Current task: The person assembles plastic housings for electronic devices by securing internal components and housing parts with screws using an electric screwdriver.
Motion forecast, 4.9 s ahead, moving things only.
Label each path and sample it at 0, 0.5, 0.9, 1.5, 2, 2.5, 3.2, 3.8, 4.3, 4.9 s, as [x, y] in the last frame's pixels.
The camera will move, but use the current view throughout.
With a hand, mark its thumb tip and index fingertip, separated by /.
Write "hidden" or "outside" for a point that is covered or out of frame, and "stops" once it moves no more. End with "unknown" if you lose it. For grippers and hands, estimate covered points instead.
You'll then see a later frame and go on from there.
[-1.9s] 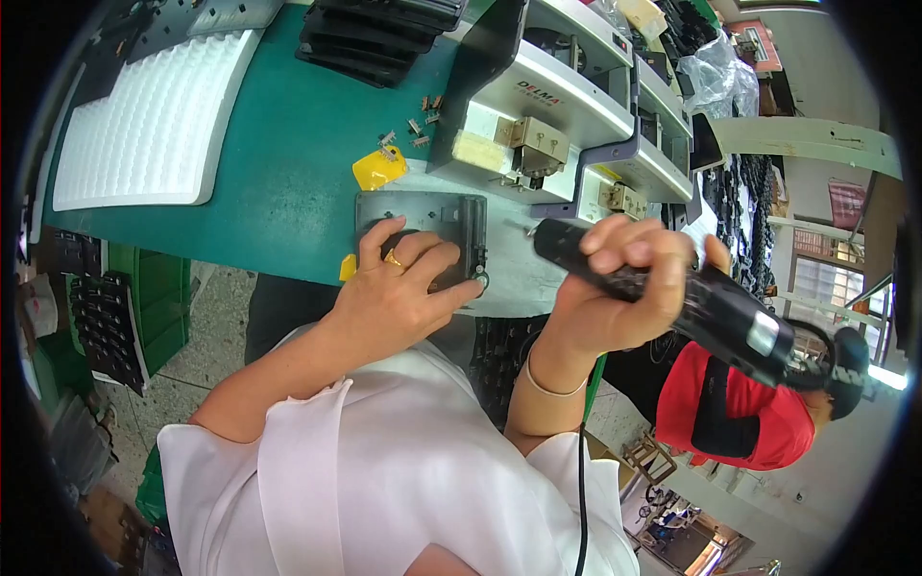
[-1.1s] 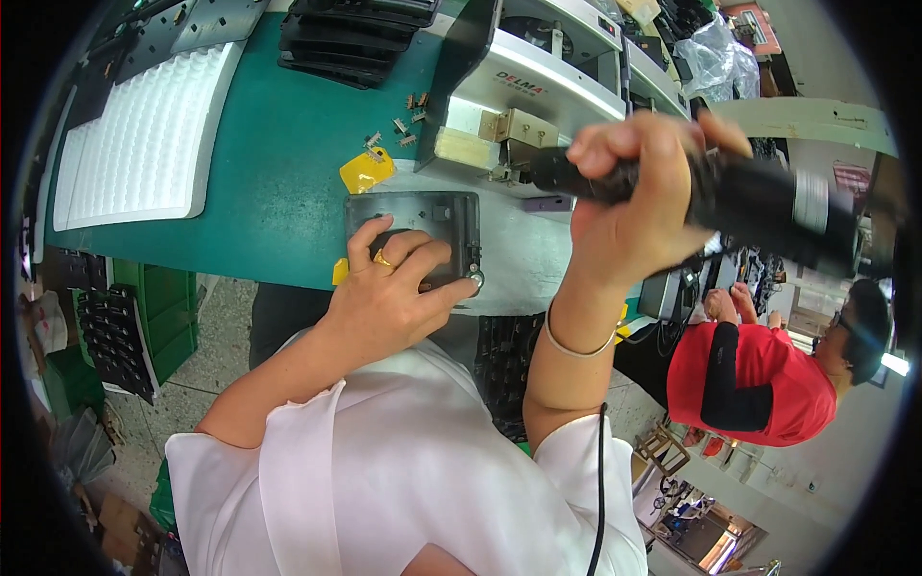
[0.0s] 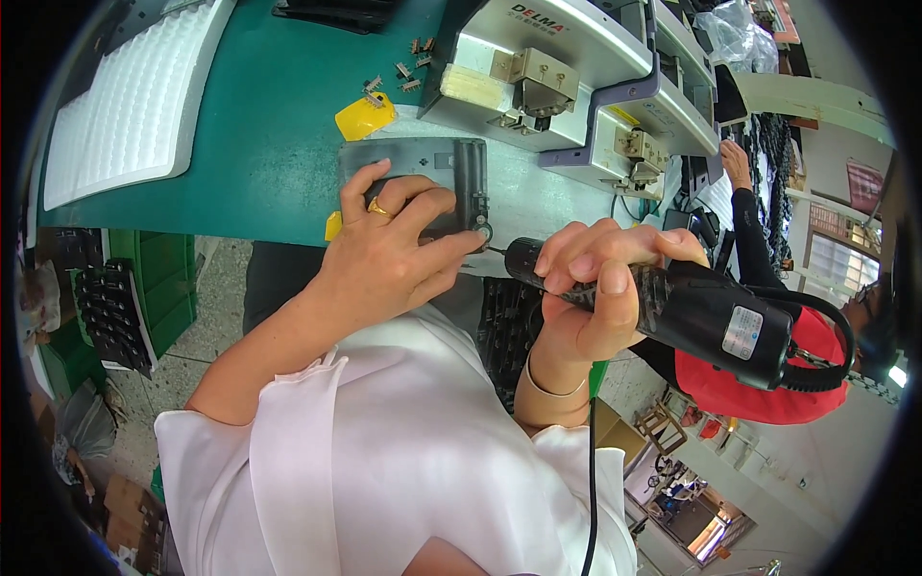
black electric screwdriver: [655, 300] [646, 313] [662, 322] [663, 335] [661, 336] [651, 341] [653, 313] [650, 299] [642, 303] [620, 349]
left hand: [446, 263]/[473, 244] [448, 265]/[468, 247] [470, 283]/[471, 250] [461, 274]/[459, 261] [459, 272]/[461, 263] [462, 280]/[470, 272] [452, 272]/[480, 242] [452, 263]/[479, 242] stops
right hand: [623, 266]/[682, 230] [623, 286]/[683, 244] [664, 307]/[721, 255] [660, 326]/[711, 275] [647, 329]/[705, 272] [622, 344]/[695, 282] [630, 294]/[684, 242] [628, 273]/[682, 231] [593, 264]/[657, 243] [584, 303]/[685, 271]

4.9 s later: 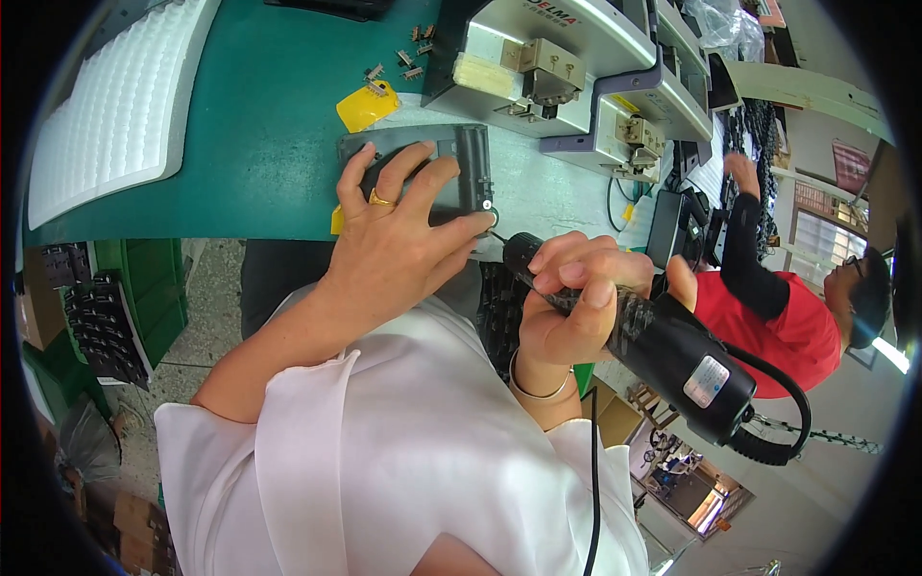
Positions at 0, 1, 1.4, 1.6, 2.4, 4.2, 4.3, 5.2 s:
black electric screwdriver: [637, 328] [756, 263] [755, 258] [761, 229] [752, 261] [617, 262] [612, 263] [749, 287]
left hand: [462, 247]/[484, 225] [447, 243]/[475, 228] [445, 241]/[474, 227] [445, 245]/[473, 227] [417, 250]/[431, 209] [411, 261]/[423, 240] [412, 261]/[422, 241] [416, 256]/[417, 237]
right hand: [606, 287]/[691, 254] [758, 216]/[783, 220] [750, 206]/[778, 213] [742, 177]/[774, 181] [760, 223]/[785, 225] [530, 238]/[604, 173] [510, 238]/[590, 179] [762, 256]/[779, 250]

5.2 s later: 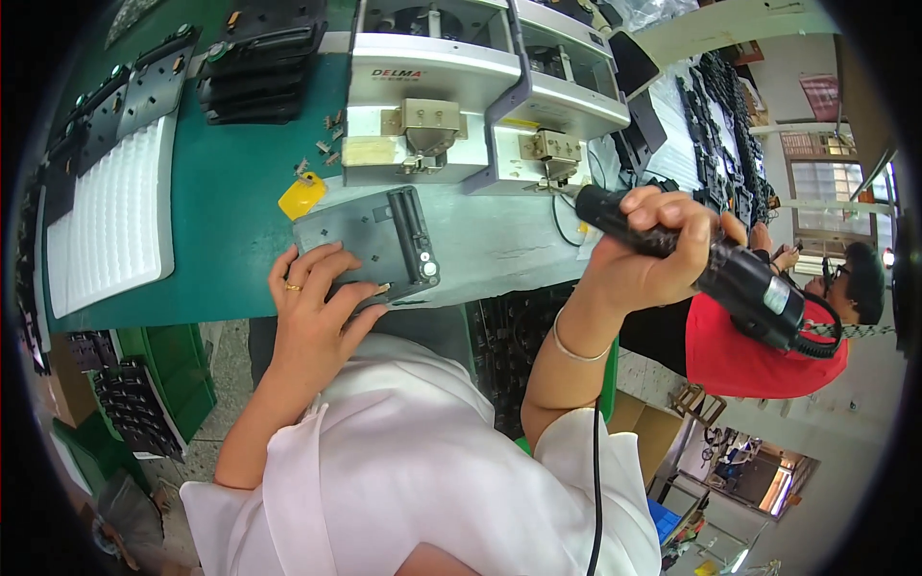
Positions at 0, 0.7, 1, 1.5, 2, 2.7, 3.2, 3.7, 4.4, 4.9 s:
black electric screwdriver: [702, 259] [696, 231] [696, 195] [530, 278] [460, 301] [459, 301] [587, 271] [575, 262] [612, 245] [603, 239]
black plastic housing plate: [367, 248] [370, 245] [368, 245] [370, 247] [366, 243] [367, 243] [369, 248] [370, 247] [367, 256] [324, 294]
left hand: [375, 312]/[368, 296] [374, 311]/[370, 291] [373, 312]/[368, 292] [379, 311]/[374, 291] [380, 313]/[375, 290] [382, 311]/[374, 274] [388, 314]/[386, 282] [411, 305]/[428, 282] [369, 310]/[354, 220] [329, 365]/[300, 276]
right hand: [702, 221]/[729, 206] [681, 188]/[714, 175] [665, 152]/[704, 141] [494, 273]/[549, 197] [408, 302]/[460, 229] [383, 300]/[443, 231] [566, 249]/[609, 199] [534, 238]/[587, 186] [594, 227]/[619, 191] [588, 223]/[612, 181]

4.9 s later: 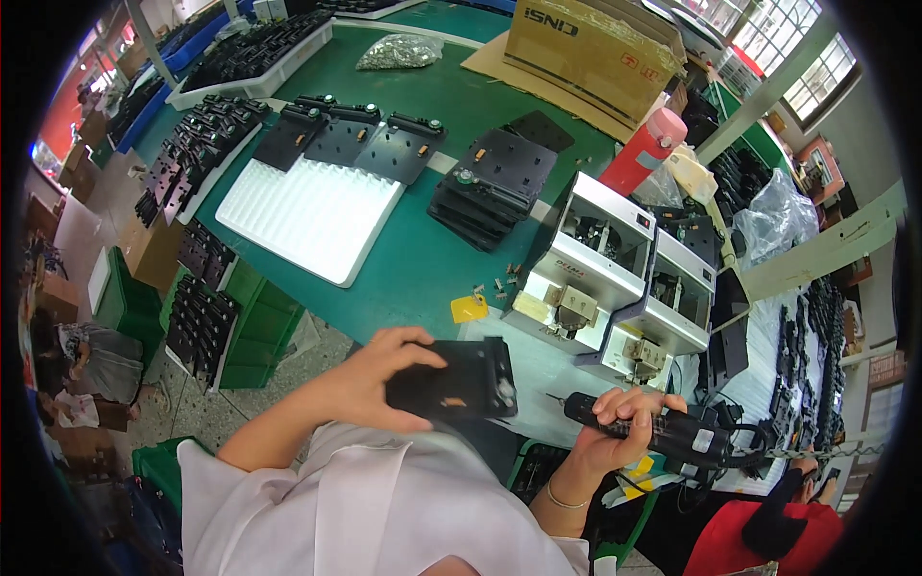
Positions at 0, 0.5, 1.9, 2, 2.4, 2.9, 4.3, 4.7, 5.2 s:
black electric screwdriver: [651, 428] [646, 428] [678, 417] [687, 403] [674, 372] [656, 333] [600, 404] [588, 409] [678, 376]
black plastic housing plate: [449, 379] [493, 160] stops
black plastic housing plate: [399, 150] [399, 150] [398, 146] [404, 148] [389, 222] [428, 355] [480, 367] stops
left hand: [417, 425]/[439, 358] [431, 138]/[452, 144] [408, 173]/[366, 128] [412, 173]/[371, 131] [381, 269]/[352, 206] [396, 408]/[398, 337] [486, 415]/[505, 408] [492, 418]/[505, 408] [511, 411]/[511, 406]
right hand: [645, 413]/[675, 389] [638, 409]/[664, 395] [675, 397]/[704, 376] [687, 386]/[723, 363] [657, 336]/[699, 323] [595, 295]/[640, 275] [575, 381]/[622, 361] [546, 377]/[592, 368] [671, 344]/[711, 327]

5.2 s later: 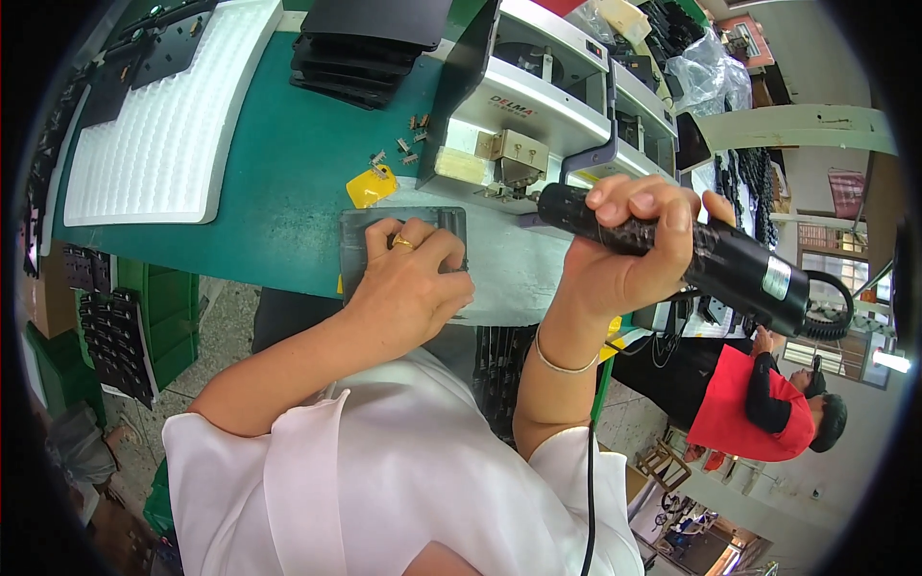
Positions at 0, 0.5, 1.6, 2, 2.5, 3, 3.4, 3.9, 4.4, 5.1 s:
black electric screwdriver: [689, 248] [680, 201] [601, 332] [591, 340] [582, 358] [576, 360] [710, 328] [719, 302] [726, 276] [567, 321]
left hand: [459, 302]/[458, 297] [460, 301]/[454, 298] [452, 298]/[456, 295] [453, 296]/[457, 293] [454, 295]/[460, 294] [459, 290]/[472, 273] [395, 327]/[399, 237] [390, 325]/[399, 231] [402, 326]/[400, 239] [387, 322]/[403, 304]
right hand: [682, 208]/[719, 187] [633, 146]/[681, 127] [566, 321]/[617, 273] [554, 321]/[605, 279] [542, 335]/[631, 281] [521, 324]/[593, 295] [721, 308]/[747, 293] [726, 270]/[749, 265] [709, 232]/[745, 223] [519, 301]/[582, 251]

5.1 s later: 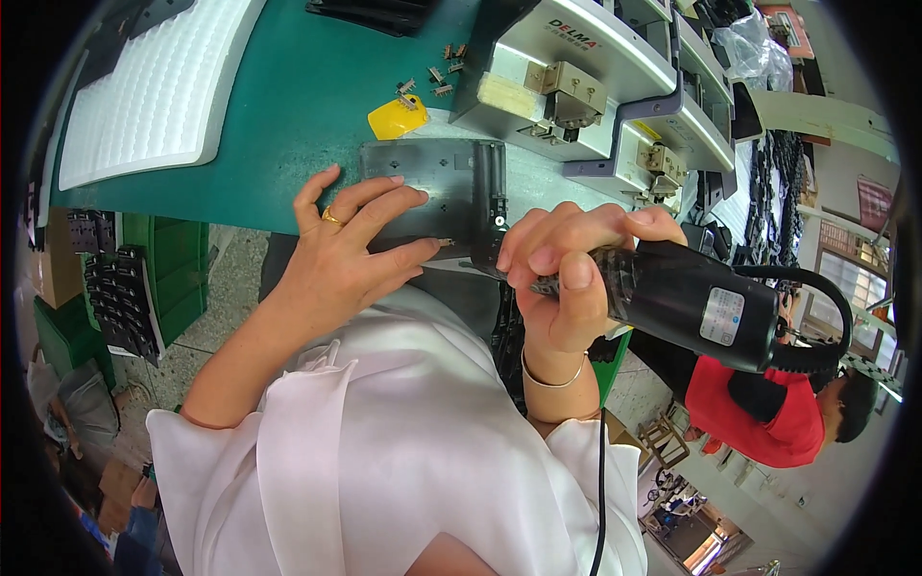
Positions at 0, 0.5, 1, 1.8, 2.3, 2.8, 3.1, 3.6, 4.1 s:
black electric screwdriver: [630, 288] [603, 272] [697, 313] [757, 311] [773, 280] [715, 293] [621, 321] [591, 303] [572, 294]
black plastic housing plate: [434, 199] [435, 197] [438, 196] [450, 196] [457, 195] [460, 200] [454, 194] stops
right hand: [580, 259]/[649, 208] [517, 238]/[593, 205] [673, 291]/[719, 253] [769, 277]/[789, 279] [774, 240]/[801, 244] [728, 279]/[762, 240] [569, 300]/[650, 244] [530, 271]/[625, 221] [482, 252]/[562, 236]

